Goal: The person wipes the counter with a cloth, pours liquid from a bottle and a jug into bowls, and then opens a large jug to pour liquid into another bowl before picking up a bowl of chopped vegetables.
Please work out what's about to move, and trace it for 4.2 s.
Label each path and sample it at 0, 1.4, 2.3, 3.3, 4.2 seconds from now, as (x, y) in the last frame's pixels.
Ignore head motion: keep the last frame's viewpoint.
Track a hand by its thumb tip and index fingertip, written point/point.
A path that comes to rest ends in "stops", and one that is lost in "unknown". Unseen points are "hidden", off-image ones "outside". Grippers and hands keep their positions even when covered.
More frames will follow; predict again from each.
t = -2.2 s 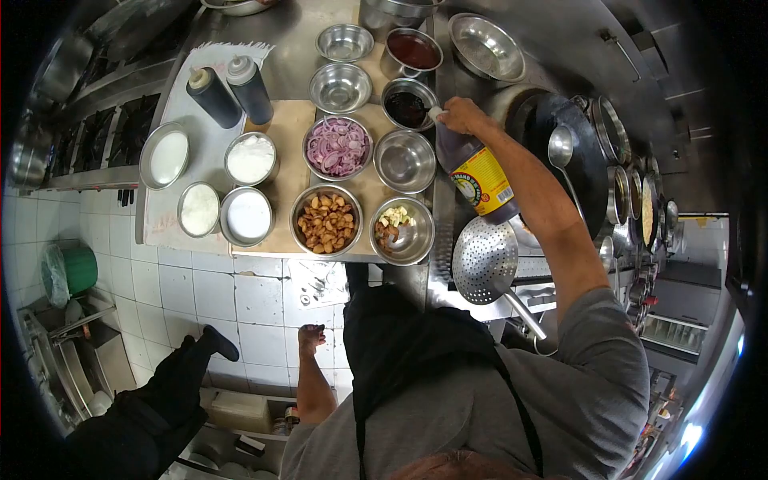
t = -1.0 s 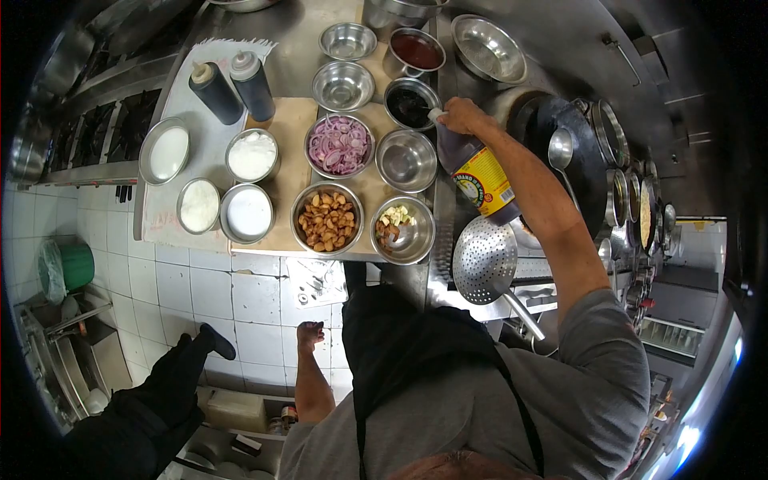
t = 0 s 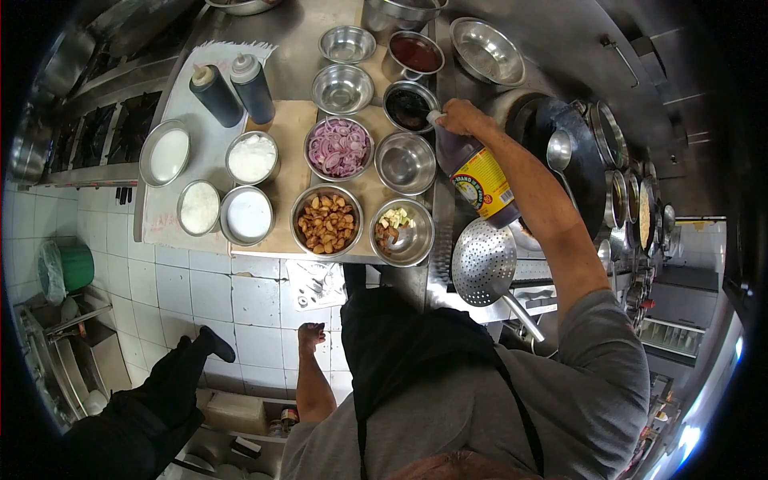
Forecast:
large sauce jug with yellow label: (475, 168) (489, 152) (618, 400) (509, 467) hidden
red jug cap: hidden (318, 351) (638, 384) (549, 453) hidden
left hand: (324, 323)/(319, 326) (325, 350)/(320, 352) (623, 400)/(645, 379) (548, 449)/(548, 455) outside
right hand: (437, 122)/(446, 114) (462, 83)/(471, 77) (625, 399)/(631, 388) (539, 453)/(533, 455) outside

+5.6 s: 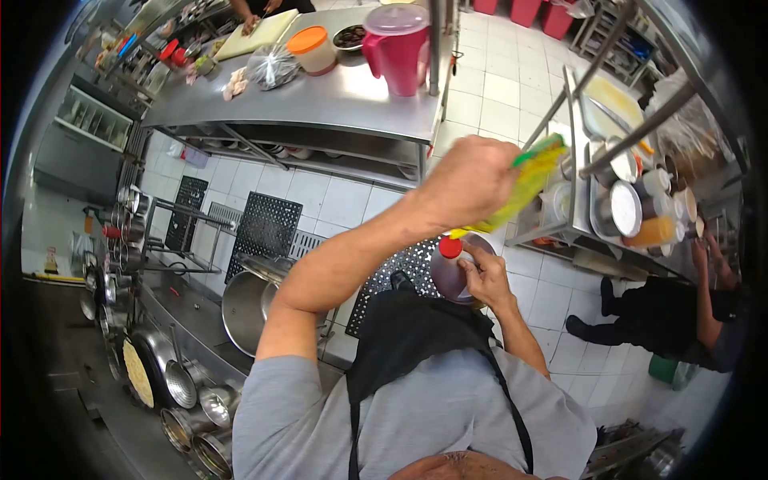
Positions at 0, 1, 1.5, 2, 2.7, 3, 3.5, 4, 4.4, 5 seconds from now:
large sauce jug with yellow label: (460, 269) (370, 152) (354, 131) (346, 127) (348, 129) (343, 130) (327, 132) (283, 168) (256, 174) (239, 137)
red jug cap: (450, 246) (342, 149) (329, 133) (323, 129) (326, 131) (323, 131) (307, 124) (260, 155) (229, 178) (223, 137)
yellow and green seasoning bag: (522, 186) (332, 64) (334, 62) (301, 85) (291, 65) stops
left hand: (518, 165)/(514, 164) (316, 62)/(314, 61) (322, 67)/(320, 64) (277, 79)/(282, 82) (287, 59)/(282, 62) (305, 64)/(276, 68) (303, 115)/(297, 117) (265, 170)/(265, 160) (239, 169)/(222, 166) (216, 139)/(207, 137)
right hand: (462, 263)/(463, 243) (357, 154)/(355, 143) (343, 136)/(341, 126) (337, 130)/(333, 122) (340, 132)/(336, 123) (336, 132)/(332, 122) (322, 132)/(317, 122) (281, 170)/(271, 164) (250, 182)/(244, 175) (231, 139)/(230, 131)

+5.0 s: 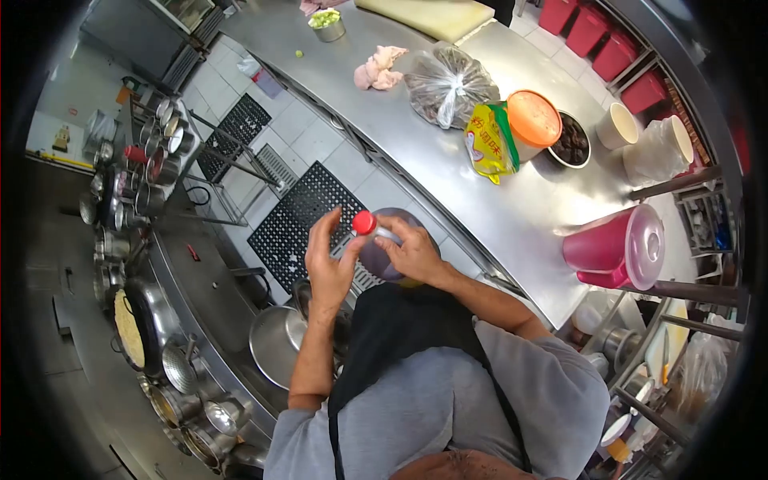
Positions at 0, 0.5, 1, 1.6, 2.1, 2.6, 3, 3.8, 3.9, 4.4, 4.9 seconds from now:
large sauce jug with yellow label: (391, 245) (323, 143) (282, 121) (284, 109) (309, 148) (348, 185) (348, 181) (388, 201) (403, 207) (459, 198) (480, 170)
red jug cap: (364, 222) (314, 135) (286, 105) (289, 108) (313, 146) (344, 172) (339, 169) (391, 176) (417, 180) hidden hidden
pale pink cloth: (379, 68) (379, 68) (379, 68) (342, 71) (380, 209) (403, 218) (446, 170) (503, 205) (498, 215) (381, 246) (377, 231)
left hand: (356, 239)/(339, 220) (327, 181)/(327, 168) (277, 121)/(281, 129) (275, 112)/(274, 120) (303, 143)/(300, 147) (338, 174)/(337, 177) (335, 170)/(332, 174) (384, 181)/(378, 183) (405, 181)/(399, 187) (471, 165)/(473, 173) (481, 159)/(489, 152)
right hand: (377, 239)/(378, 218) (307, 148)/(318, 137) (299, 91)/(306, 90) (319, 87)/(325, 77) (359, 199)/(365, 199) (400, 217)/(404, 216) (436, 186)/(448, 183) (489, 213)/(496, 217) (486, 225)/(493, 228) (386, 252)/(389, 252) (383, 236)/(386, 235)

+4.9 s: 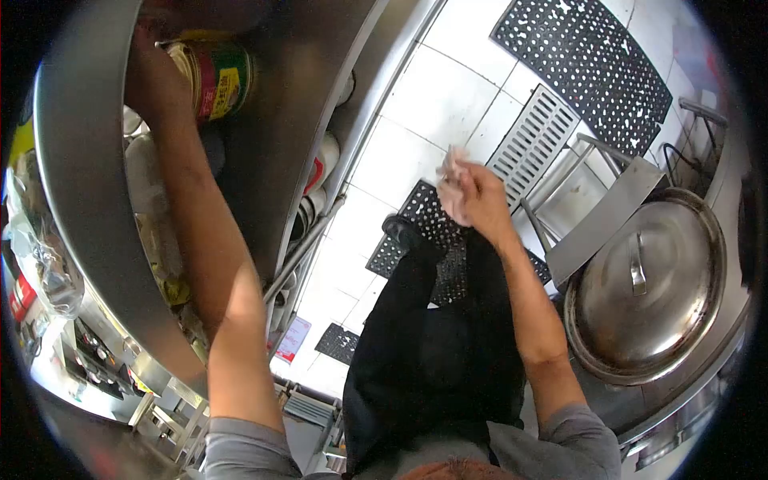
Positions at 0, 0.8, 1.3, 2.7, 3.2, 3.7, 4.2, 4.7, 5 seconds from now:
pale pink cloth: (454, 186) (267, 149) (382, 249) (253, 197) (204, 148) (225, 170) (235, 186) (248, 225) (245, 226)
translucent jug with white cap: (180, 156) (180, 156) (171, 175) (334, 356) (303, 338) (335, 334) (334, 343) (325, 353) (335, 343)
left hand: (159, 29)/(143, 28) (323, 285)/(329, 279) (154, 210)/(142, 202) (310, 373)/(315, 372) (278, 367)/(289, 379) (308, 359)/(312, 370) (307, 363)/(315, 374) (310, 367)/(318, 377) (313, 366)/(322, 374)
right hand: (464, 173)/(459, 165) (301, 188)/(301, 182) (379, 255)/(371, 244) (274, 247)/(269, 230) (194, 165)/(191, 148) (238, 179)/(223, 162) (247, 192)/(238, 172) (231, 243)/(222, 231) (236, 235)/(224, 220)

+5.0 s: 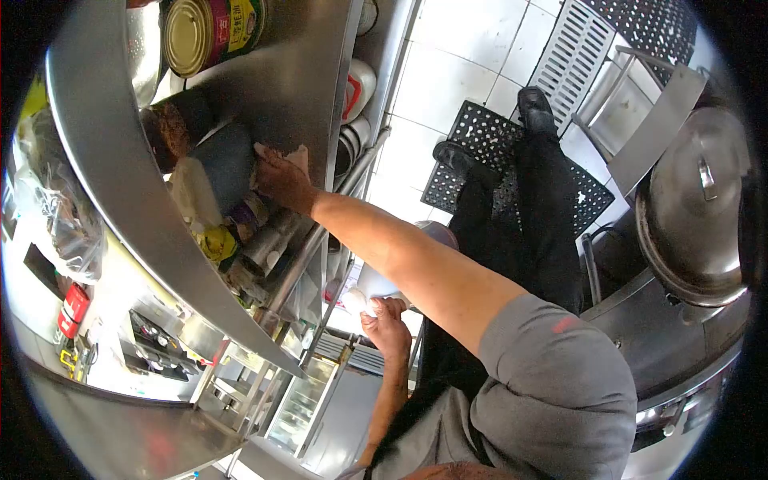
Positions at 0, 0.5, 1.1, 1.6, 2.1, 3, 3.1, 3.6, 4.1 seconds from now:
pale pink cloth: (286, 163) (292, 60) (233, 80) outside (313, 113) (216, 454) (262, 471) (135, 406) (166, 455)
translucent jug with white cap: (396, 270) (411, 268) (398, 273) (415, 272) (376, 351) outside outside (207, 448) (202, 428)
left hand: (374, 300)/(384, 309) (376, 293)/(387, 305) (378, 298)/(390, 310) (381, 303)/(393, 312) (355, 371)/(362, 364) outside outside (193, 452)/(203, 447) (231, 427)/(228, 419)
right hand: (277, 176)/(262, 162) (293, 83)/(280, 59) (227, 96)/(219, 83) outside (370, 130)/(338, 117) (203, 411)/(207, 395) (230, 425)/(235, 417) (113, 366)/(112, 331) (225, 447)/(209, 443)

